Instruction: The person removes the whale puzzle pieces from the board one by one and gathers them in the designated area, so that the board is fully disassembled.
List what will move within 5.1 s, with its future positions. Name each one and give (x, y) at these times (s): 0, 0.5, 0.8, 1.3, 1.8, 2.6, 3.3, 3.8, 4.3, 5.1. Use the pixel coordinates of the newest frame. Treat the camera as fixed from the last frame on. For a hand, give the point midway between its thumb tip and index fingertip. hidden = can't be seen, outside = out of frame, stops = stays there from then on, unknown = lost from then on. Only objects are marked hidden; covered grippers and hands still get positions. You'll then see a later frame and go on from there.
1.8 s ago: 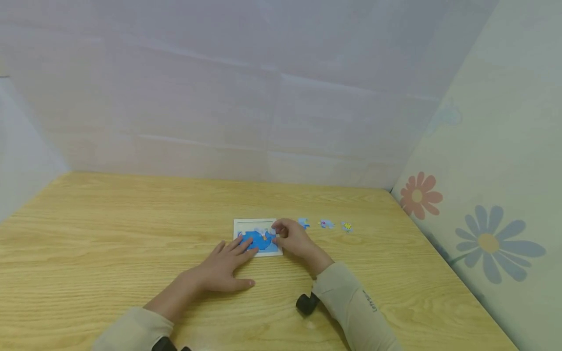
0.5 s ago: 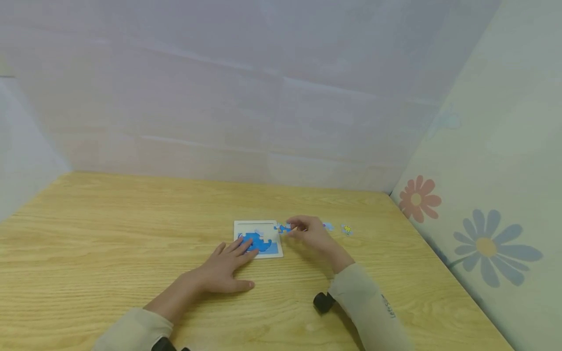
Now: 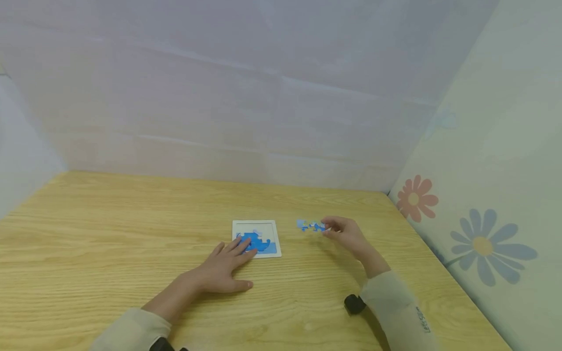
blue puzzle piece with whale tail: (319, 227) (344, 234) (350, 238) (351, 243) stops
right hand: (315, 227) (340, 234) (347, 239) (347, 243) (345, 244) (346, 239) (312, 229) (279, 228) (258, 232) (252, 238)

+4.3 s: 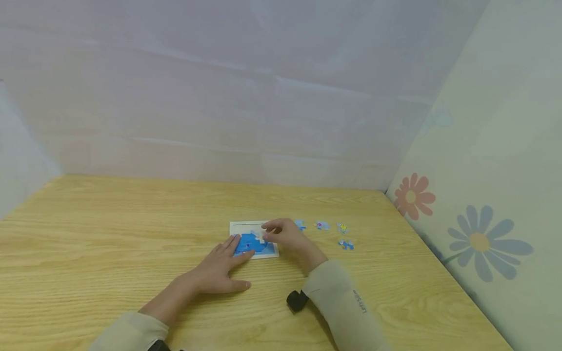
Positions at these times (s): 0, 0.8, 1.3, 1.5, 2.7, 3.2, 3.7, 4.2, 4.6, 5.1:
blue cross-shaped puzzle piece: (254, 238) (253, 239) (253, 238) (253, 238) (279, 227) (306, 229) (322, 234) (324, 241) stops
right hand: (255, 232) (248, 238) (249, 236) (249, 236) (275, 227) (302, 229) (319, 236) (320, 241) stops

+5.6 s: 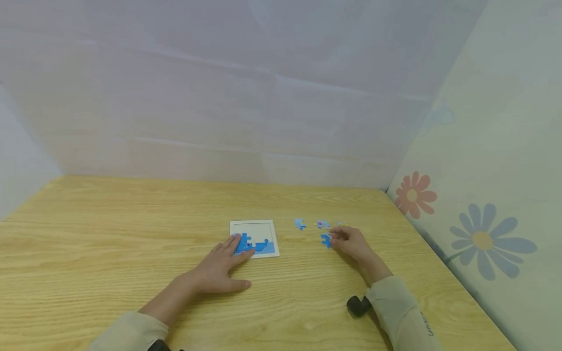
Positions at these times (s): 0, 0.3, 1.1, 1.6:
right hand: (323, 237) (323, 235) (296, 228) unknown

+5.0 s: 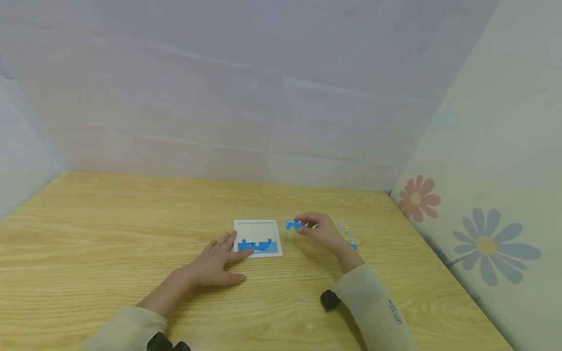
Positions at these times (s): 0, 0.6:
blue puzzle piece with whale head: (294, 224) (308, 234)
right hand: (288, 225) (302, 236)

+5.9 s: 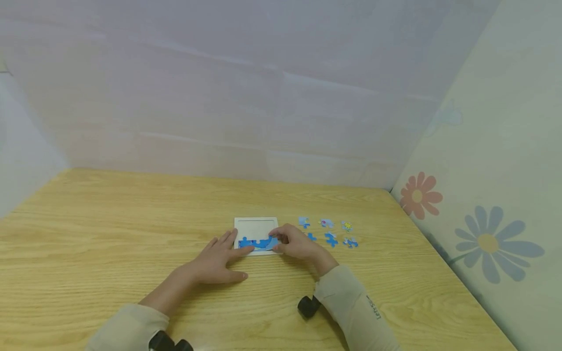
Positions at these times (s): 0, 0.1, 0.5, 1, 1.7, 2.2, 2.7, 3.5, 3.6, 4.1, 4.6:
light blue corner puzzle piece: (271, 244) (271, 244) (272, 243) (273, 236) (306, 234) (337, 239) (358, 249) (362, 260) (361, 260) (360, 263) (359, 265)
right hand: (263, 242) (264, 242) (264, 241) (266, 234) (299, 232) (330, 236) (351, 245) (354, 256) stops

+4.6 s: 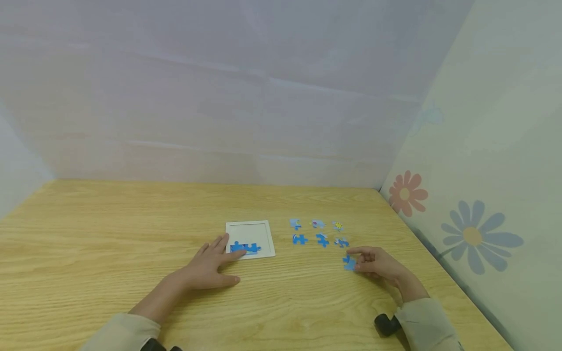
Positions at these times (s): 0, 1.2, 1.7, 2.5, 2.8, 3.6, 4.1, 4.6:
blue puzzle piece with whale belly: (251, 249) (251, 249) (251, 249) (250, 249) (250, 250) (251, 248) (252, 247) (278, 244)
right hand: (344, 258) (284, 231) (259, 236) (247, 249) (247, 250) (246, 248) (248, 246) (274, 244)

